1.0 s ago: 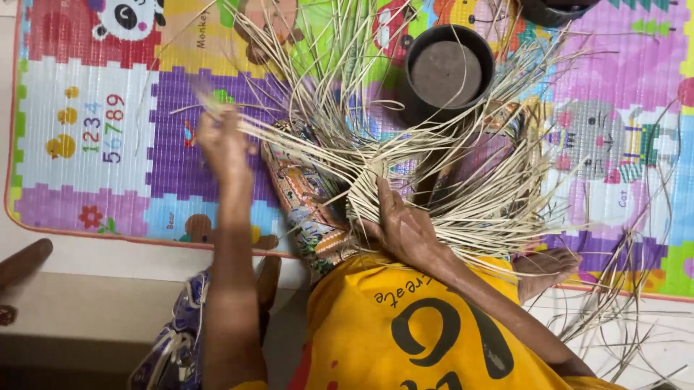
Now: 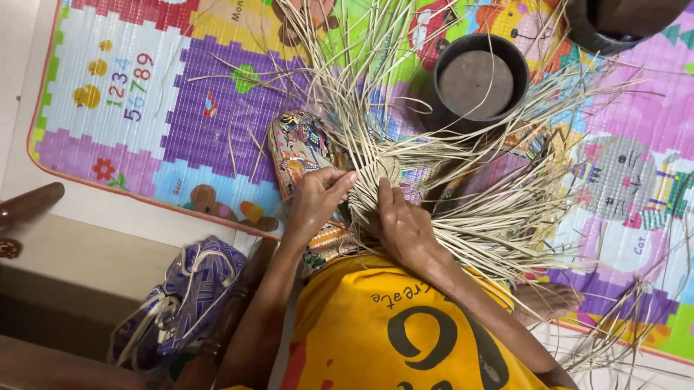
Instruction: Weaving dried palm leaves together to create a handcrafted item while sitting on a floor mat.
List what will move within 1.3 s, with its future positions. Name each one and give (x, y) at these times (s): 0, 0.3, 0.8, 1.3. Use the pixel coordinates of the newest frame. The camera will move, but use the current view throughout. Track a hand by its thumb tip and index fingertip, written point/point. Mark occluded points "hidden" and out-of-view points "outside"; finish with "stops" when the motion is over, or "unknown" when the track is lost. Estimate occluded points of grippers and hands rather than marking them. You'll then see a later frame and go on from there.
partly woven bunch of dried palm leaves: (373, 182) (375, 181) (381, 189) (393, 174)
left hand: (354, 177)/(352, 180) (361, 175)/(355, 171) (369, 183)/(372, 177) (367, 175)/(370, 172)
right hand: (377, 222)/(386, 182) (385, 222)/(390, 180) (385, 213)/(391, 182) (392, 239)/(385, 216)

